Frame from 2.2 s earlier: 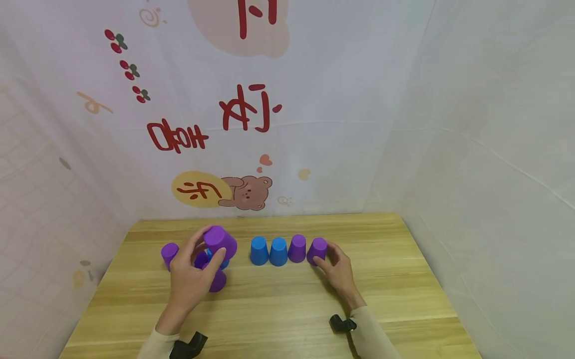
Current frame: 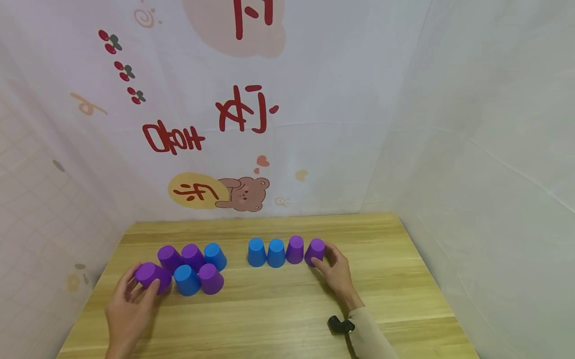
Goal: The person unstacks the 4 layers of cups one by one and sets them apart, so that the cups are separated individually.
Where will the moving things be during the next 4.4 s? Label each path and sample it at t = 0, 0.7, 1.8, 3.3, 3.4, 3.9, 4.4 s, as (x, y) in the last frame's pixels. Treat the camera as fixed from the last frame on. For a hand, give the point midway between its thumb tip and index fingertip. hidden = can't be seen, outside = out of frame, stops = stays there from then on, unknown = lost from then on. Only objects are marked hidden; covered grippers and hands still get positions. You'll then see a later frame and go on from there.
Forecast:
left hand: (145, 275) (154, 277) (155, 279) (200, 249) (209, 248) (237, 244) (249, 244)

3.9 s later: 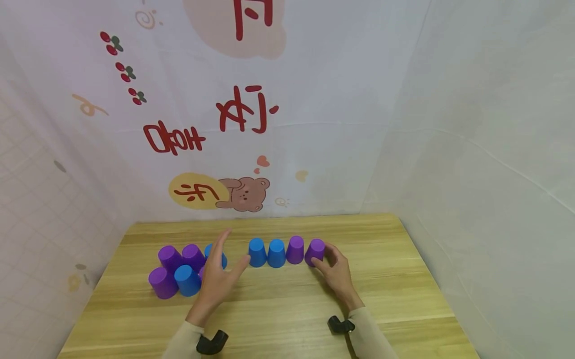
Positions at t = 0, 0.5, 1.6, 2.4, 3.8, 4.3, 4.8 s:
blue plastic cup: (257, 252) (257, 252) (257, 251) (257, 252) (254, 250) (246, 259) (235, 272)
left hand: (237, 244) (249, 243) (256, 247) (256, 247) (253, 247) (245, 255) (232, 269)

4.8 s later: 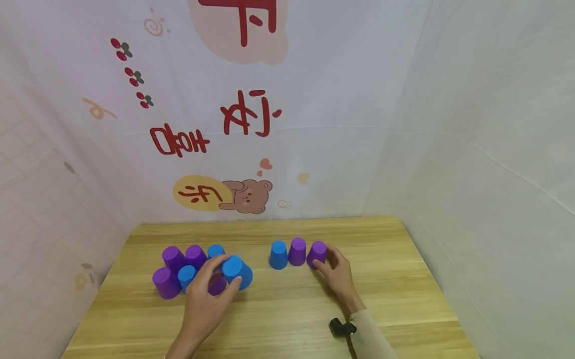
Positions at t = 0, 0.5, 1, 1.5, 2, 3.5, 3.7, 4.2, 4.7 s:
blue plastic cup: (237, 272) (223, 287) (210, 298) (207, 303) stops
left hand: (234, 269) (220, 283) (207, 294) (202, 299) (200, 301) (203, 300) (202, 299) (205, 286) (239, 268)

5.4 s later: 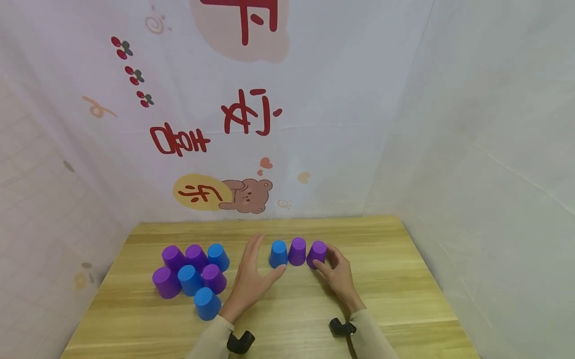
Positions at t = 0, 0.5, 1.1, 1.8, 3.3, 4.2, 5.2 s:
blue plastic cup: (279, 253) (279, 253) (278, 254) (277, 254) (264, 263) (220, 270) (165, 291)
left hand: (274, 250) (281, 246) (279, 248) (281, 250) (264, 258) (214, 269) (154, 286)

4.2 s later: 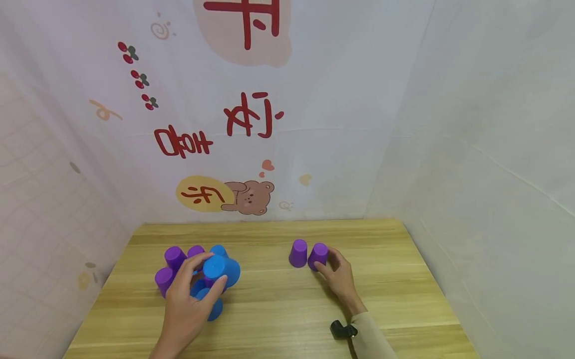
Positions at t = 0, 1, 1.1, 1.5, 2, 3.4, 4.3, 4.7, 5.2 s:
blue plastic cup: (222, 270) (168, 290) (168, 291) (170, 296) (178, 301) (184, 304) stops
left hand: (216, 269) (157, 286) (157, 287) (162, 291) (170, 294) (181, 298) (182, 294) (181, 288) (211, 275)

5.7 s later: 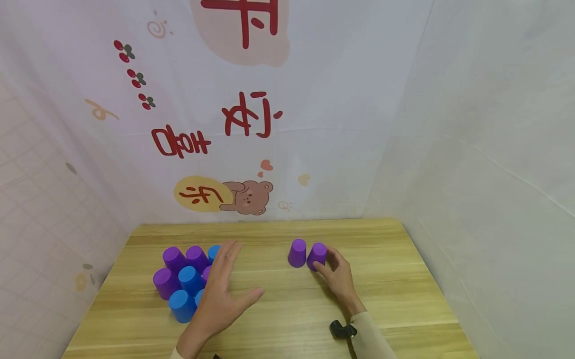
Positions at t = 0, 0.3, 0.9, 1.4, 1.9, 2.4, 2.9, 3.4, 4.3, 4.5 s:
purple plastic cup: (297, 253) (297, 253) (297, 253) (297, 253) (297, 251) (297, 253) (295, 254) (288, 254) (270, 261) (263, 262)
left hand: (252, 266) (274, 261) (294, 253) (300, 250) (303, 245) (302, 247) (300, 249) (292, 249) (273, 256) (265, 257)

